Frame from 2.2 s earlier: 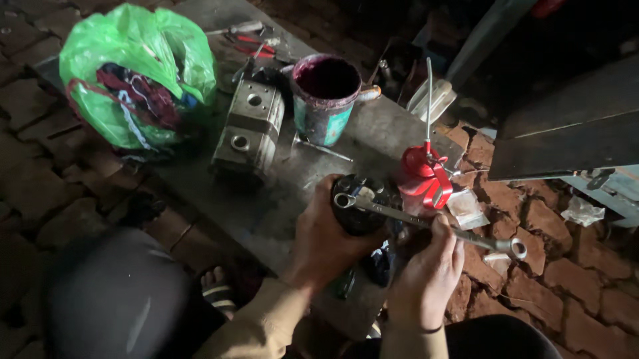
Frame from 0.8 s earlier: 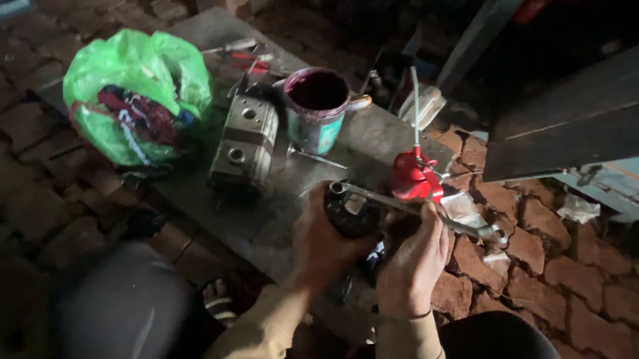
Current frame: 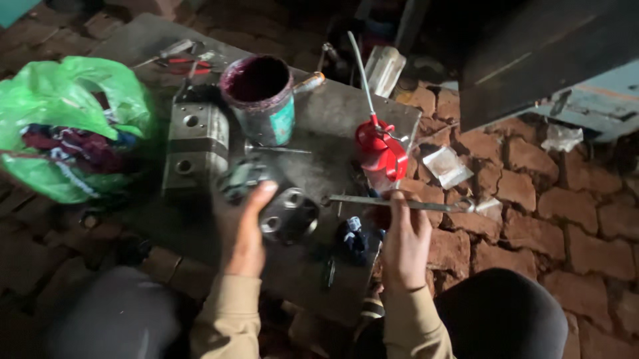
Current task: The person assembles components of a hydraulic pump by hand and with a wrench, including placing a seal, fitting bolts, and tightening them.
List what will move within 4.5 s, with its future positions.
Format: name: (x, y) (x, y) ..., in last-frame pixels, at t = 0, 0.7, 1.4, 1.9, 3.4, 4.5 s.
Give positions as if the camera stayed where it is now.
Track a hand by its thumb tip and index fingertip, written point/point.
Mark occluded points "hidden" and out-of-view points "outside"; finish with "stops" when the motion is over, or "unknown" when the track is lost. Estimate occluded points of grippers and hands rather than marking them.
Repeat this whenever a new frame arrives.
silver ring wrench: (401, 203) (315, 221) (325, 195) stops
black four-port hydraulic unit: (270, 202) (222, 244) (231, 252) (230, 235) hidden (266, 229)
red-handled pliers: (190, 66) (190, 66) (190, 66) (190, 66) (247, 144) (388, 295)
left hand: (268, 187)/(233, 159) (165, 233)/(190, 215) (184, 230)/(204, 223) (166, 242)/(169, 229) (223, 148)/(223, 144) (313, 297)/(310, 261)
right hand: (394, 205)/(398, 192) (321, 236)/(310, 212) (268, 230)/(248, 227) (225, 271)/(241, 214) (281, 262)/(280, 227) (368, 286)/(353, 287)

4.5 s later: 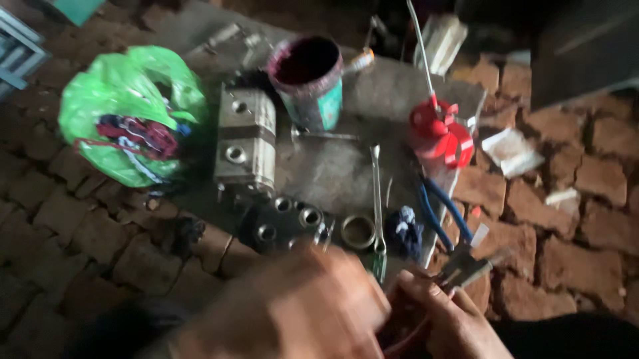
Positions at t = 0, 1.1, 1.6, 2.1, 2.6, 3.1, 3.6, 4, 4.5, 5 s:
black four-port hydraulic unit: (287, 227) (279, 227) (279, 227) (280, 228) (282, 228) (284, 229) (284, 228) (280, 228) (277, 232) (272, 237)
red-handled pliers: (439, 289) (335, 290) (349, 295) (352, 289) (333, 286) (335, 281) (342, 274) (335, 276) (333, 278) (331, 286)
left hand: (349, 314)/(344, 271) (279, 274)/(302, 195) (281, 267)/(305, 195) (280, 267)/(305, 194) (278, 267)/(305, 195) (278, 267)/(305, 196) (279, 263)/(305, 197) (276, 261)/(302, 197) (278, 259)/(298, 202) (271, 268)/(295, 203)
right hand: (416, 281)/(396, 280) (338, 309)/(331, 281) (347, 311)/(356, 320) (339, 310)/(336, 323) (339, 320)/(319, 310) (346, 317)/(322, 305) (350, 298)/(342, 308) (343, 312)/(324, 306) (334, 314)/(336, 310) (333, 319)/(347, 312)

